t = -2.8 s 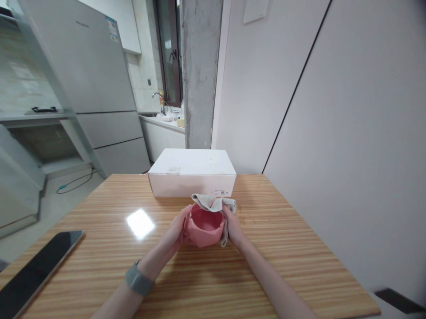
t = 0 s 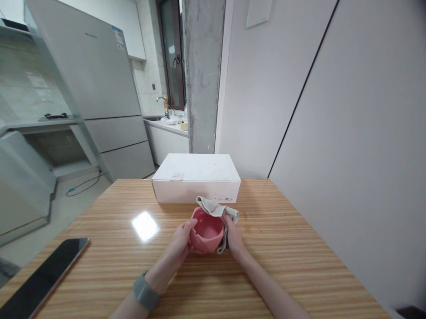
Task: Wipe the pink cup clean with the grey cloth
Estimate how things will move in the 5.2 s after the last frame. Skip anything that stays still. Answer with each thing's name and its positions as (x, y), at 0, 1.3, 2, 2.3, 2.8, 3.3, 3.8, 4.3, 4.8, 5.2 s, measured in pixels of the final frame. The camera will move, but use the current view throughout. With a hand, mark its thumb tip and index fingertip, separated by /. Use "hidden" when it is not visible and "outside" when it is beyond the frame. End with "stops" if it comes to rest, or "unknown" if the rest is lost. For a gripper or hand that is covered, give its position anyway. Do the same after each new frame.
pink cup: hidden (208, 224) (206, 225) (206, 226) (200, 217) (211, 225) (212, 221) (205, 217) (209, 222) (239, 225)
grey cloth: (222, 214) (222, 247) (226, 239) (225, 242) (221, 231) (230, 217) (218, 247) (220, 242) (277, 257) (291, 277)
right hand: (222, 210)/(216, 209) (216, 213)/(202, 214) (219, 212)/(211, 210) (218, 215)/(208, 215) (221, 213)/(211, 208) (229, 209)/(220, 206) (218, 215)/(206, 215) (221, 216)/(210, 214) (282, 238)/(267, 240) (296, 256)/(290, 239)

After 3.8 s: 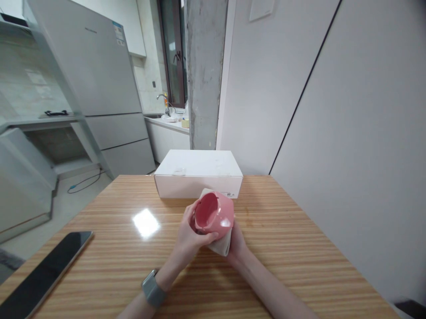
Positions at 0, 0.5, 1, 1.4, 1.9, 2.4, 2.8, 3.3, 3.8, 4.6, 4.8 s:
pink cup: (214, 214) (208, 210) (212, 216) (241, 219) (269, 213) (268, 211) stops
grey cloth: (221, 239) (223, 234) (279, 250) (293, 269) (296, 272) stops
left hand: (217, 231)/(201, 199) (212, 227)/(197, 197) (211, 224)/(202, 204) (245, 231)/(230, 206) (279, 229)/(264, 200) (278, 227)/(264, 198) (252, 229)/(253, 219) (203, 272)/(204, 283) stops
right hand: (221, 209)/(209, 209) (224, 210)/(213, 208) (284, 232)/(269, 234) (298, 249)/(292, 233) (304, 260)/(296, 235) unknown

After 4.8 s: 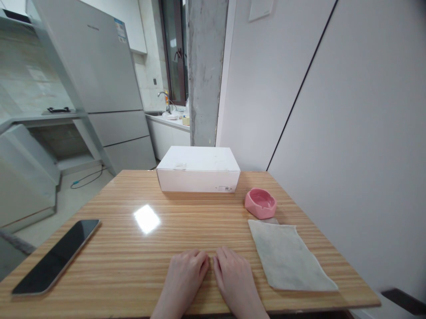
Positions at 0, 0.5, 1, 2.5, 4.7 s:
pink cup: (261, 204) (261, 204) (261, 204) (228, 206) (159, 201)
grey cloth: (287, 256) (287, 256) (287, 256) (287, 256) (128, 266)
left hand: (203, 259)/(204, 268) (202, 257)/(204, 267) (202, 257)/(203, 268) (233, 206)/(220, 181) (119, 252)/(115, 239)
right hand: (218, 258)/(216, 266) (218, 258)/(216, 266) (218, 258)/(216, 266) (220, 257)/(218, 266) (249, 275)/(243, 274)

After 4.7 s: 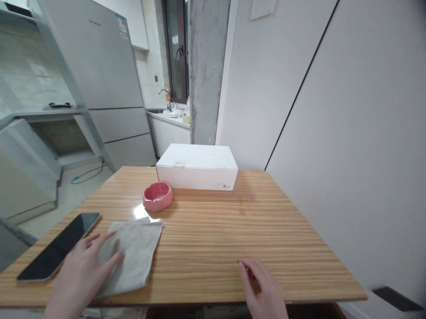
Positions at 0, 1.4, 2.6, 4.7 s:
pink cup: (158, 197) (158, 197) (158, 197) (215, 194)
left hand: (119, 243)/(114, 232) (196, 248)/(196, 259) (197, 249)/(196, 261) (218, 199)/(212, 178)
right hand: (242, 268)/(237, 266) (217, 247)/(217, 257) stops

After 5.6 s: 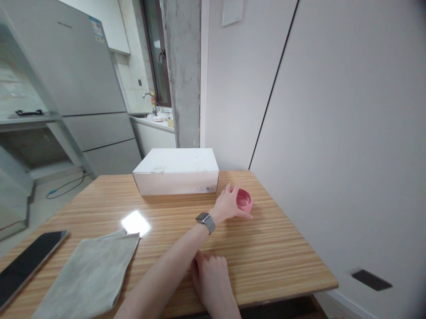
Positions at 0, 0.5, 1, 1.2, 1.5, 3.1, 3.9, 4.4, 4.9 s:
grey cloth: (95, 274) (95, 274) (101, 279) (103, 281) (180, 262) (206, 262) (209, 274) (216, 276) (249, 267)
left hand: (253, 220)/(240, 183) (147, 292)/(152, 244) unknown
right hand: (200, 260)/(196, 267) (198, 256)/(196, 267) (196, 257)/(195, 272) (189, 262)/(191, 285) (206, 254)/(189, 253) (216, 277)/(211, 269) (224, 267)/(211, 265) (243, 258)/(226, 253) (263, 263)/(255, 255)

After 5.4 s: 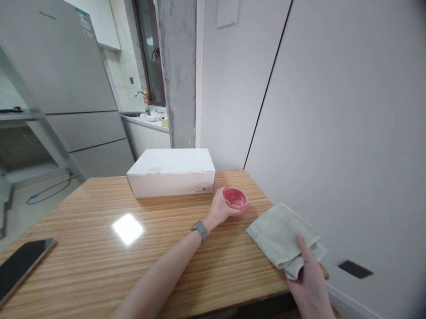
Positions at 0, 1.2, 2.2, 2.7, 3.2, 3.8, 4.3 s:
pink cup: (235, 201) (169, 219) (168, 224) hidden hidden (182, 210) (167, 223)
grey cloth: (286, 239) (181, 210) (180, 222) (180, 221) (182, 215) (194, 205) (185, 221)
left hand: (245, 215)/(231, 190) (168, 198)/(182, 199) (174, 201)/(184, 207) unknown
right hand: (293, 236)/(293, 230) (180, 234)/(172, 210) (178, 247)/(166, 226) (178, 245)/(167, 226) (179, 237)/(168, 218) (188, 215)/(180, 205) (178, 241)/(170, 222)

